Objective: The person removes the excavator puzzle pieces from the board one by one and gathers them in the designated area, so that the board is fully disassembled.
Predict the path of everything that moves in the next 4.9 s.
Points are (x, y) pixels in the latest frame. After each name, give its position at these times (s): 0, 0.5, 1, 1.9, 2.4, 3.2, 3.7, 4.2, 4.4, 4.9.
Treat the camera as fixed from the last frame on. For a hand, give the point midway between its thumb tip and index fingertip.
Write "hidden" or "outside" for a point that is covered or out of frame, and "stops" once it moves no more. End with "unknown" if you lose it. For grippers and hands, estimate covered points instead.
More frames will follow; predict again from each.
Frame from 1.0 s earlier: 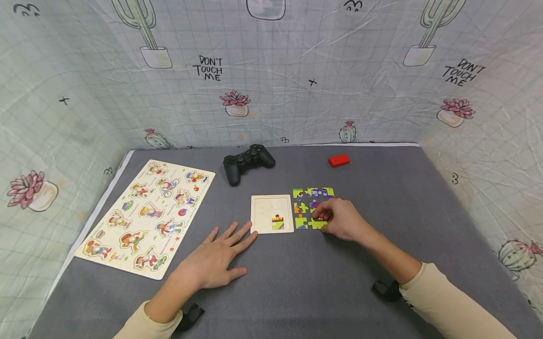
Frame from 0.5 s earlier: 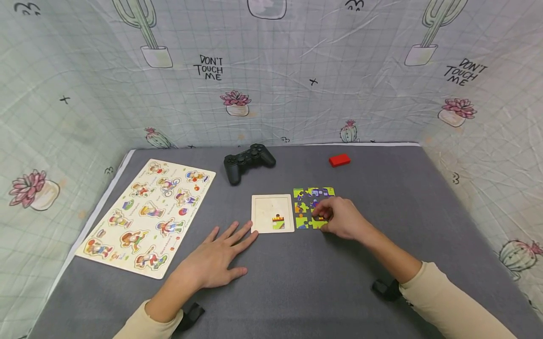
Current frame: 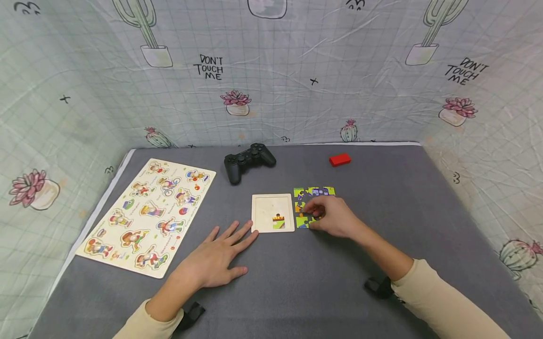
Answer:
green and yellow excavator puzzle piece: (278, 221) (278, 221) (278, 221) (278, 222) (279, 222) (281, 221) (289, 221) (304, 219) (311, 219) (325, 218)
right hand: (305, 220) (287, 220) (277, 222) (277, 223) (276, 224) (278, 224) (288, 222) (304, 221) (310, 220) (325, 220)

